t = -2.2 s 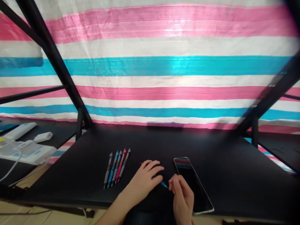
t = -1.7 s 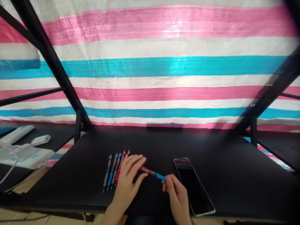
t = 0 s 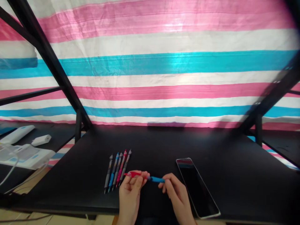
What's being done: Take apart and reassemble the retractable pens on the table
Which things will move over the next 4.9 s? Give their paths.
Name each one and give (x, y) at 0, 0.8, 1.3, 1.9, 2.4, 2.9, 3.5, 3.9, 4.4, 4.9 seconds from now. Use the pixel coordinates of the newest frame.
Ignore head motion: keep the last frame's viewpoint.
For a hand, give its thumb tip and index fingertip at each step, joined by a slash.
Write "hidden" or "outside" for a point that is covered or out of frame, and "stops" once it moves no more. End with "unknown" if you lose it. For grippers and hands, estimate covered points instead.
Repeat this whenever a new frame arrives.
left hand: (143, 175)/(140, 173) (143, 175)/(140, 173) (135, 173)/(132, 173) (138, 175)/(134, 173) (144, 178)/(141, 178) (146, 177)/(142, 177) (143, 173)/(139, 171) (143, 174)/(139, 172) (143, 173)/(139, 171) (144, 174)/(141, 174)
right hand: (164, 178)/(161, 186) (164, 180)/(162, 176) (175, 178)/(173, 179) (176, 179)/(174, 182) (165, 184)/(165, 184) (163, 181)/(164, 196) (162, 181)/(159, 182) (164, 181)/(160, 184) (161, 183)/(161, 178) (162, 183)/(162, 198)

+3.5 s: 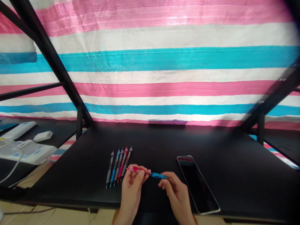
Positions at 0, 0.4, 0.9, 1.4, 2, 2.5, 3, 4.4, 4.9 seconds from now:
pink pen with blue grip: (148, 173) (148, 173) (148, 173) (149, 175) (145, 172) (145, 178) (144, 176) (129, 162) (133, 160)
left hand: (144, 170)/(140, 168) (144, 170)/(140, 169) (144, 170)/(140, 168) (145, 171)/(142, 170) (140, 165)/(130, 150) (144, 165)/(139, 155) (144, 162)/(140, 149) (133, 154)/(136, 145) (130, 172)/(137, 157)
right hand: (163, 178)/(160, 178) (165, 177)/(161, 180) (162, 179)/(162, 174) (163, 180)/(163, 193) (164, 180)/(158, 178) (164, 178)/(159, 182) (163, 179)/(160, 184) (162, 178)/(159, 182) (165, 183)/(161, 185)

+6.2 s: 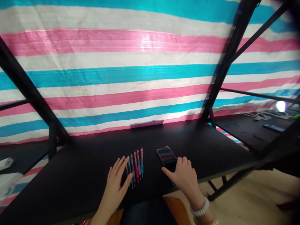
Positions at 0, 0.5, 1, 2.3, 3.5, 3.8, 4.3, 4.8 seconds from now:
left hand: (129, 173)/(129, 158) (127, 176)/(125, 161) (128, 176)/(126, 163) stops
right hand: (166, 165)/(176, 162) (166, 166)/(176, 162) (180, 158)/(180, 161) (178, 176)/(180, 157) (189, 183)/(182, 188) stops

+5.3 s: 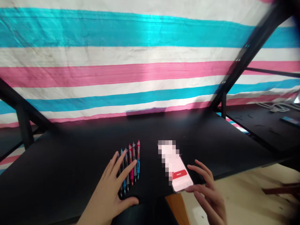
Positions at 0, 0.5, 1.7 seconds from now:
left hand: (136, 195)/(135, 162) (145, 182)/(149, 159) (125, 184)/(127, 163)
right hand: (196, 189)/(187, 194) (194, 188)/(186, 194) (183, 181)/(177, 166)

